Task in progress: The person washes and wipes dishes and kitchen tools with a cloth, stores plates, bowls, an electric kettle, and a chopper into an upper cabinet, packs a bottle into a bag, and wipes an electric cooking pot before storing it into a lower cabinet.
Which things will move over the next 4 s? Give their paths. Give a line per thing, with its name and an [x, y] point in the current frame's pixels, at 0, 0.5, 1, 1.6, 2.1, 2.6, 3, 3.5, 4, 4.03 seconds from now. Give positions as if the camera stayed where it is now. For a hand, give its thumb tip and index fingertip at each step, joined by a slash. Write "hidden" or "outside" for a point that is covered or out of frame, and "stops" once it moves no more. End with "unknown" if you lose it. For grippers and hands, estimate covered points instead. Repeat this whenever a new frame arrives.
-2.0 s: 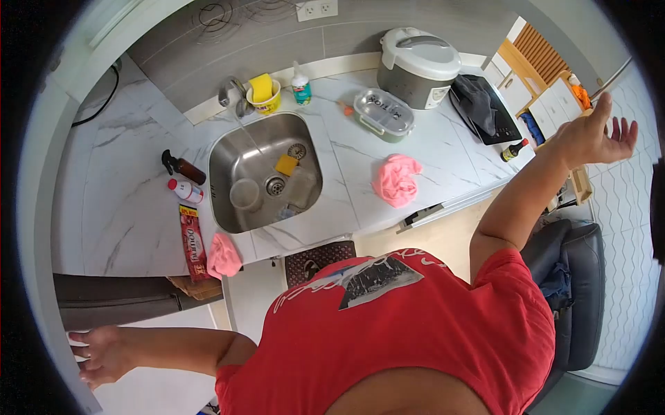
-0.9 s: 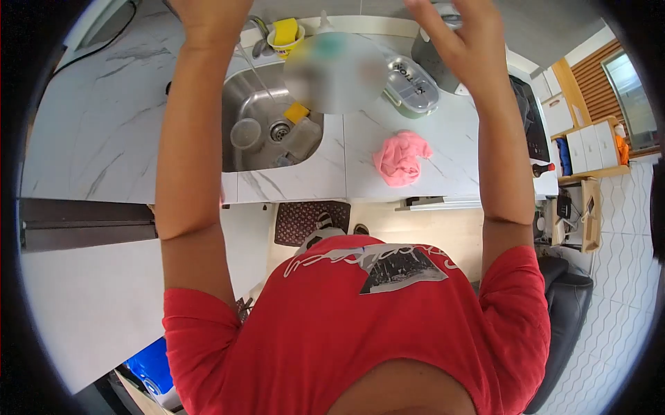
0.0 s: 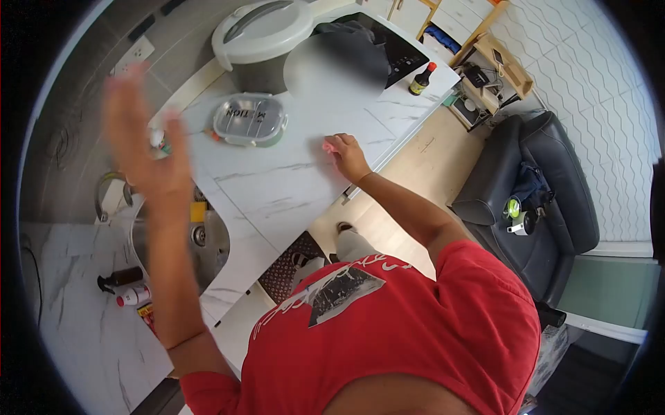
large pink cloth: [331, 148] [372, 111] [439, 71] [352, 136] stops
dark sauce bottle with red cap: [422, 80] [427, 73] [421, 59] [350, 160] [307, 197] [322, 175] [340, 161] [327, 127] [320, 136] [322, 138]
left hand: [174, 101]/[146, 63] [434, 81]/[417, 52] [419, 61]/[399, 40] [342, 147]/[300, 125] [341, 198]/[290, 169] [340, 178]/[309, 154] [364, 171]/[336, 133] [348, 146]/[299, 108] [337, 154]/[277, 109] [343, 158]/[283, 111]
right hand: [328, 157]/[323, 143] [373, 124]/[367, 109] [438, 69]/[444, 61] [346, 156]/[340, 117] [347, 209]/[320, 169] [290, 135]/[320, 118] [309, 111]/[327, 101] [345, 71]/[316, 72] [355, 74]/[320, 75] [354, 75]/[316, 76]

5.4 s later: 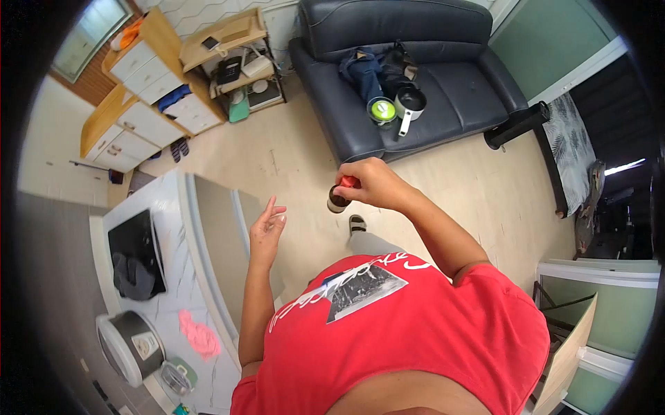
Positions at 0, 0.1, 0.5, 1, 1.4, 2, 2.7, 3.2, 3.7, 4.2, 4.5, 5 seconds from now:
dark sauce bottle with red cap: [341, 195] [365, 159] [388, 76] [402, 56] [428, 60] [403, 67] hidden hidden hidden hidden hidden hidden
white electric pot with black interior: [410, 103] [410, 103] [410, 103] [410, 103] [410, 103] [410, 103] [410, 103] [410, 103] [410, 103] [412, 101] [386, 93] [347, 107]
left hand: [285, 218]/[274, 197] [300, 180]/[293, 163] [341, 80]/[340, 73] [381, 58]/[384, 56] [405, 80]/[414, 77] [392, 77]/[397, 76] [391, 54]/[397, 48] [393, 54]/[396, 47] [350, 64]/[352, 57] [394, 110]/[386, 109] [388, 110]/[391, 118] [352, 128]/[352, 131]
right hand: [340, 193]/[344, 184] [364, 156]/[369, 151] [392, 77]/[395, 75] [408, 56]/[411, 56] [431, 61]/[434, 61] [405, 68]/[406, 68] [395, 59]/[396, 60] [387, 63]/[388, 63] [409, 118]/[415, 126] [410, 128]/[412, 130] [396, 124]/[397, 121] [384, 108]/[390, 106]

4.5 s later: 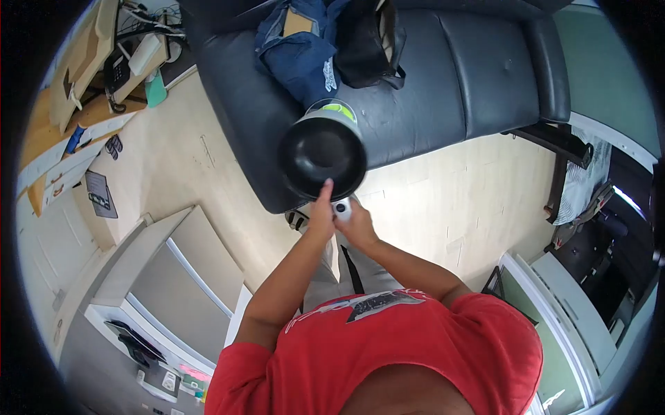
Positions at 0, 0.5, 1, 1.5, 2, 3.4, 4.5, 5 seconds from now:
white electric pot with black interior: [322, 156] [251, 187] [270, 183] [262, 205] [260, 218] [213, 325] [169, 381] [174, 379]
glass pot lid with white knob: [331, 108] [331, 125] [330, 181] [306, 193] [303, 204] [254, 324] [189, 377] [196, 381]
green chopper lid: [338, 110] [338, 110] [338, 110] [331, 125] [335, 136] [315, 186] [181, 373] [187, 391]
clear chopper bowl: hidden hidden [330, 141] hidden hidden [307, 179] [183, 370] [191, 387]
left hand: [327, 181]/[334, 181] [267, 210]/[270, 203] [263, 201]/[280, 192] [254, 227]/[269, 219] [256, 239]/[270, 230] [232, 342]/[235, 331] [183, 387]/[183, 383] [180, 392]/[180, 385]
right hand: [335, 216]/[341, 201] [339, 113]/[352, 105] [324, 159]/[321, 160] [331, 119]/[343, 108] [348, 131]/[352, 123] [309, 181]/[301, 169] [180, 375]/[175, 369] [188, 392]/[185, 388]

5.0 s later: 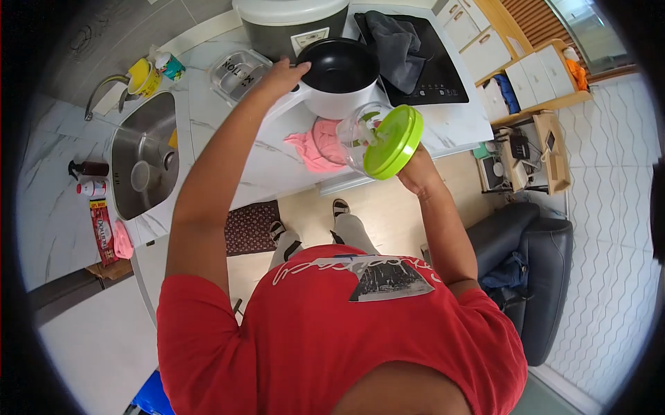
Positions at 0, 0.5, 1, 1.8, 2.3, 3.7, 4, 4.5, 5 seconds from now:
white electric pot with black interior: [337, 77] [315, 75] stops
green chopper lid: [394, 142] [189, 173] [156, 161] [174, 157] [198, 153] [171, 191] [171, 191] [171, 191] [215, 165]
clear chopper bowl: [363, 136] [195, 190] [150, 186] [144, 165] [143, 167] [165, 173] [161, 176] [160, 188] [159, 190]
white chopper blade: [365, 137] [271, 151] [185, 173] [196, 141] [206, 118] [159, 178] [156, 182] [161, 191] [160, 194]
left hand: [308, 64]/[295, 66] [159, 172]/[204, 146] [123, 203]/[151, 171] [169, 178]/[122, 153] [127, 177]/[138, 152] [129, 178]/[165, 154] [127, 183]/[162, 157] [134, 195]/[158, 169] [134, 197]/[157, 175]
right hand: [391, 141]/[380, 127] [205, 182]/[203, 131] [160, 155]/[167, 136] [186, 147]/[177, 146] [205, 141]/[203, 137] [165, 173]/[162, 168] [159, 179]/[157, 174] [156, 168]/[159, 150] [205, 162]/[221, 152]

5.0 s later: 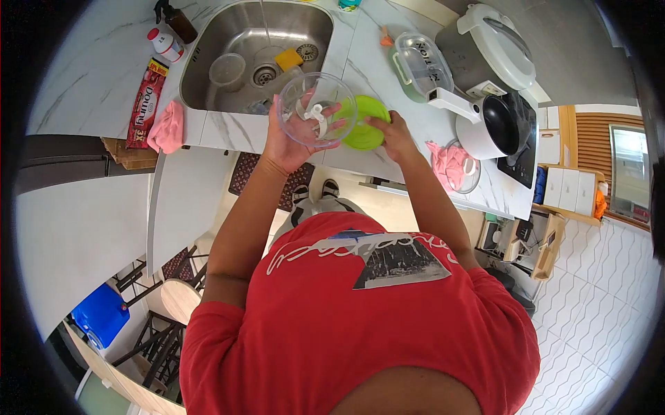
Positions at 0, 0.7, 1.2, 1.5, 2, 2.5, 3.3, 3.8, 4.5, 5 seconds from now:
green chopper lid: [363, 122] [415, 76] [378, 65] [371, 60] [364, 34] hidden hidden hidden hidden hidden
clear chopper bowl: [317, 110] [342, 99] [353, 81] [353, 75] [337, 62] hidden [629, 151] hidden hidden hidden
white chopper blade: [316, 114] [338, 102] [357, 82] [359, 76] hidden hidden hidden hidden hidden hidden
left hand: [274, 93]/[317, 91] [298, 81]/[331, 81] [314, 60]/[362, 58] [314, 56]/[362, 52] [300, 29]/[365, 20] unknown
right hand: [368, 116]/[372, 114] [448, 95]/[426, 57] [385, 104]/[391, 42] [382, 97]/[388, 35] [366, 91]/outside unknown

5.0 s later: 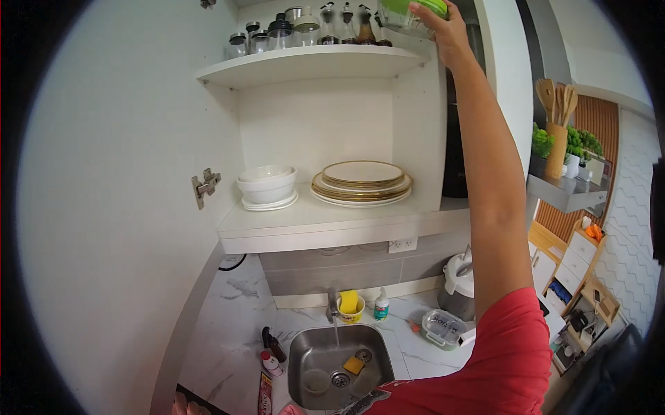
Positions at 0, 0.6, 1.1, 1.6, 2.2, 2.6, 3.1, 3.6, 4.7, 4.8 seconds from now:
large pink cloth: [490, 362] [490, 362] [490, 362] [490, 362] [490, 362] [490, 362] [490, 362] [490, 362] [506, 348] [497, 337]
white electric pot with black interior: [501, 321] [501, 321] [501, 321] [501, 321] [501, 321] [501, 321] [501, 321] [500, 321] [481, 339] [486, 338]
glass pot lid with white knob: [502, 355] [502, 355] [502, 355] [502, 355] [502, 355] [502, 355] [502, 355] [508, 349] [516, 325] [516, 325]
green chopper lid: [424, 5] [527, 32] [446, 37] [443, 50] hidden hidden hidden hidden hidden hidden
clear chopper bowl: [406, 19] [522, 50] [445, 50] hidden hidden hidden hidden hidden hidden hidden
wide white cabinet door: [114, 197] [136, 167] [123, 140] [106, 147] [202, 282] [389, 311] [470, 281] hidden hidden hidden
narrow white cabinet door: [509, 93] [578, 153] [567, 167] [567, 167] [576, 237] [550, 243] [496, 252] hidden hidden hidden
left hand: outside/[171, 397] [184, 409]/[176, 385] [192, 402]/[169, 373] [183, 391]/[159, 369] unknown
right hand: [414, 5]/outside [525, 29]/[534, 30] [442, 39]/[458, 26] [449, 44]/[469, 36] [558, 286]/[569, 270] [527, 296]/[547, 270] [492, 350]/[494, 347] [505, 356]/[508, 347] [507, 348]/[506, 340] [502, 340]/[502, 330]

